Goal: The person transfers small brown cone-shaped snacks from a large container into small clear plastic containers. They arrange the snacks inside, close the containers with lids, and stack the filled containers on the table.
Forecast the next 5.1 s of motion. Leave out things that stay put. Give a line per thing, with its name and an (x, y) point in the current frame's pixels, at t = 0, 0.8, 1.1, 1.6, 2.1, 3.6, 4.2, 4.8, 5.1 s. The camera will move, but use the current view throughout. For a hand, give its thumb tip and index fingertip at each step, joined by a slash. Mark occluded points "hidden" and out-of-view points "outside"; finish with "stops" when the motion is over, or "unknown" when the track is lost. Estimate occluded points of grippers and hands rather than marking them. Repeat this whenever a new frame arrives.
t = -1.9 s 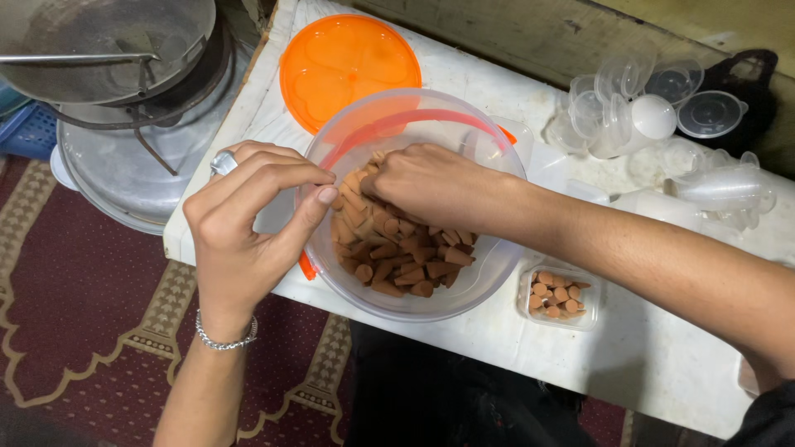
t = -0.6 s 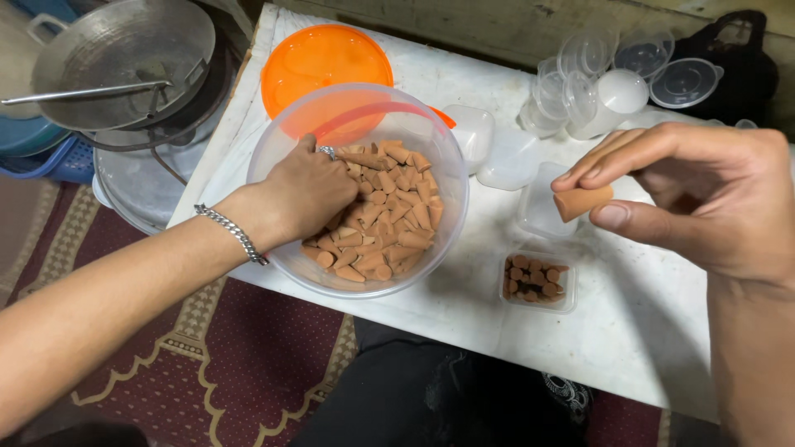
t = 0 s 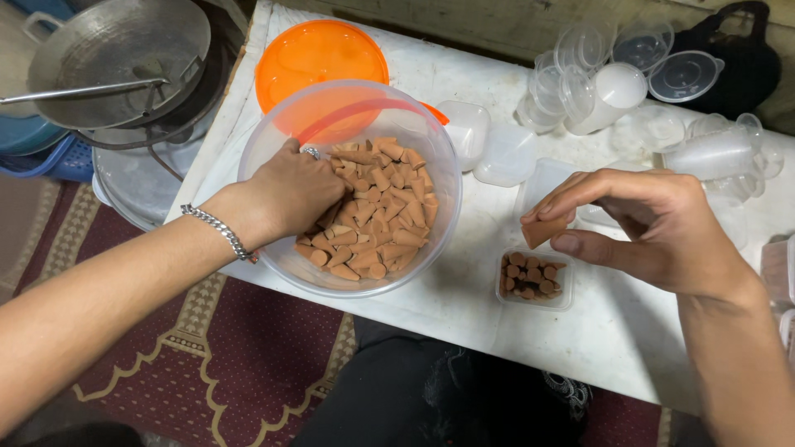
brown cone-shaped snack: (544, 230) (539, 243) (571, 265) (564, 292) (558, 299) hidden hidden hidden hidden
brown cone-shaped snack: hidden hidden (515, 314) (541, 286) (533, 279) (542, 267) (562, 270) hidden hidden
left hand: (320, 198)/(313, 205) (418, 216)/(430, 175) (524, 326)/(518, 308) (545, 297)/(541, 286) (537, 289)/(539, 279) (542, 278)/(553, 260) (557, 283)/(561, 271) (573, 281)/(576, 278) (559, 283)/(565, 276)
right hand: (553, 249)/(545, 222) (547, 258)/(538, 235) (593, 266)/(566, 243) (575, 307)/(566, 294) (558, 315)/(562, 308) (578, 287)/(569, 280) (588, 289)/(583, 268) (584, 286)/(586, 272) (586, 287)/(595, 279)

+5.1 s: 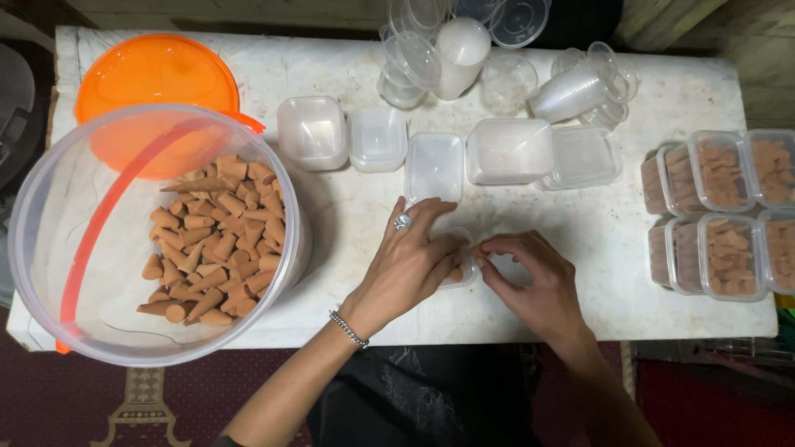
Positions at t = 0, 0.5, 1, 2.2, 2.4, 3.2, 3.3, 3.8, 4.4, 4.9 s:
left hand: (454, 259)/(459, 250) (448, 257)/(447, 241) (450, 249)/(455, 238) (453, 247)/(452, 230) (460, 260)/(464, 222) (462, 250)/(460, 237) (463, 250)/(461, 239) (452, 245)/(453, 215) (446, 291)/(436, 233) (426, 287)/(415, 235)
right hand: (476, 257)/(479, 247) (467, 248)/(469, 242) (464, 250)/(465, 242) (481, 255)/(474, 248) (482, 272)/(469, 267) (484, 279)/(469, 280) (484, 279)/(470, 280) (485, 270)/(466, 266) (477, 266)/(461, 256) (484, 265)/(466, 258)

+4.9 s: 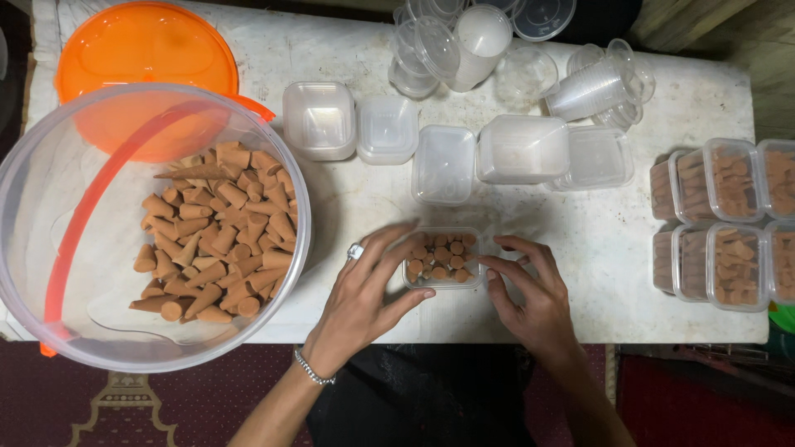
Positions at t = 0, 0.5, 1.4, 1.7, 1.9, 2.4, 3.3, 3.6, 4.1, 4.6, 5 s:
brown cone-shaped snack: hidden hidden hidden hidden hidden (201, 204) (374, 254) (359, 258) (397, 239) (453, 247) (470, 262)
tan cone-shaped snack: hidden hidden hidden hidden hidden hidden hidden hidden hidden (191, 217) (299, 317)
left hand: (436, 290)/(428, 236) (245, 443)/(274, 413) (5, 195)/(25, 174) (59, 201)/(49, 178) (77, 201)/(64, 177) (118, 216)/(93, 215) (199, 235)/(182, 246) (178, 253)/(190, 247) (192, 246)/(197, 248) (177, 249)/(175, 188) (279, 335)/(294, 292)
right hand: (494, 268)/(476, 260) (453, 238)/(439, 235) (255, 174)/(267, 202) (254, 185)/(264, 197) (253, 207)/(244, 204) (212, 215)/(173, 208) (393, 275)/(382, 251) (382, 277)/(365, 254) (417, 258)/(411, 224) (467, 261)/(471, 245) (477, 276)/(472, 262)

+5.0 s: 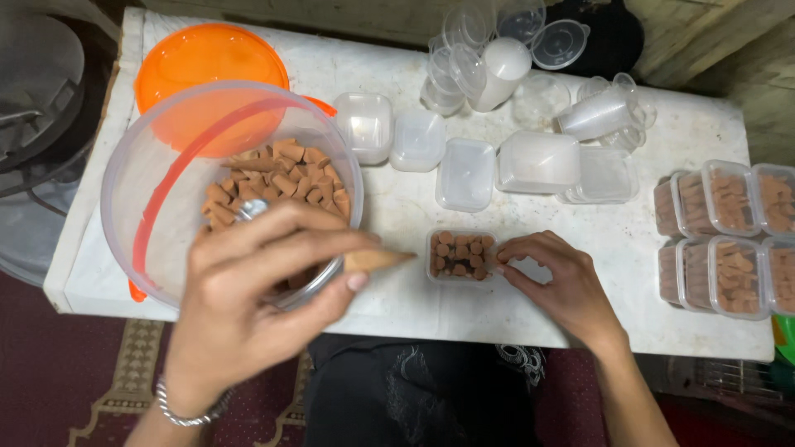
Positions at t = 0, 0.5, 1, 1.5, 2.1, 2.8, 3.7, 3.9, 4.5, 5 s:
tan cone-shaped snack: (375, 260) (484, 299) (471, 271) (489, 264) (528, 264) (509, 263) (494, 269) (490, 268) hidden hidden
left hand: (360, 272)/(371, 240) (475, 309)/(471, 296) (469, 283)/(467, 266) (493, 281)/(495, 271) (489, 302)/(491, 277) (491, 303)/(493, 279) (474, 283)/(485, 266) (480, 289)/(477, 270) (496, 258)/(497, 243) (485, 252)/(491, 243)
right hand: (499, 272)/(495, 260) (498, 275)/(491, 261) (501, 279)/(493, 267) (494, 279)/(497, 265) (518, 271)/(528, 250) (504, 271)/(507, 256) (495, 281)/(493, 267) (491, 283)/(491, 266) (501, 281)/(495, 271) (504, 272)/(497, 265)

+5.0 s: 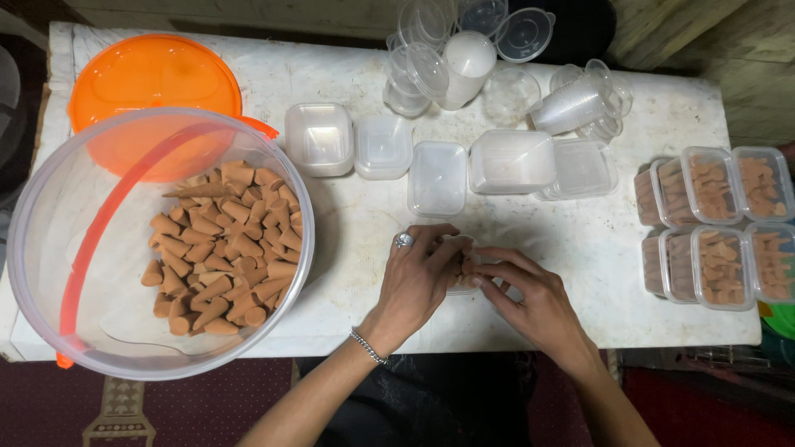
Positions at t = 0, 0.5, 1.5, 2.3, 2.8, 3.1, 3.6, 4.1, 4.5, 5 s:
left hand: (459, 258)/(464, 247) (447, 255)/(468, 232) (457, 302)/(436, 228) (450, 300)/(431, 234) (437, 294)/(427, 244) (426, 279)/(424, 254) (432, 286)/(424, 253) (412, 249)/(406, 223) (398, 243)/(394, 221) (410, 228)/(405, 206)
right hand: (478, 279)/(471, 271) (476, 272)/(464, 276) (473, 287)/(473, 276) (466, 279)/(469, 275) (464, 286)/(466, 272) (464, 275)/(459, 260) (460, 274)/(451, 260) (462, 226)/(454, 224) (451, 216)/(453, 220) (451, 213)/(455, 213)

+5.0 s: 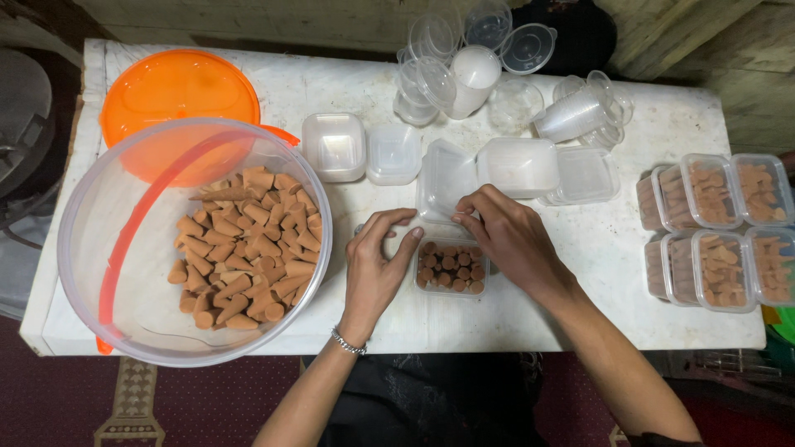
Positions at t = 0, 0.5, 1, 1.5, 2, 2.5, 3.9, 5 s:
clear rectangular plastic lid: (447, 183) (448, 185) (451, 183) (450, 182) (460, 173) (457, 177) (465, 166) (476, 216)
left hand: (420, 230)/(416, 210) (434, 218)/(426, 189) (437, 217)/(425, 197) (433, 212)/(425, 199) (434, 209)/(419, 192) (454, 203)/(454, 195) (448, 201)/(447, 190) (475, 264)/(479, 266)
right hand: (459, 216)/(462, 216) (457, 219)/(465, 220) (459, 217)/(469, 218) (459, 215)/(466, 216) (471, 207)/(472, 199) (469, 208)/(469, 207) (465, 208)/(460, 202) (480, 259)/(486, 251)

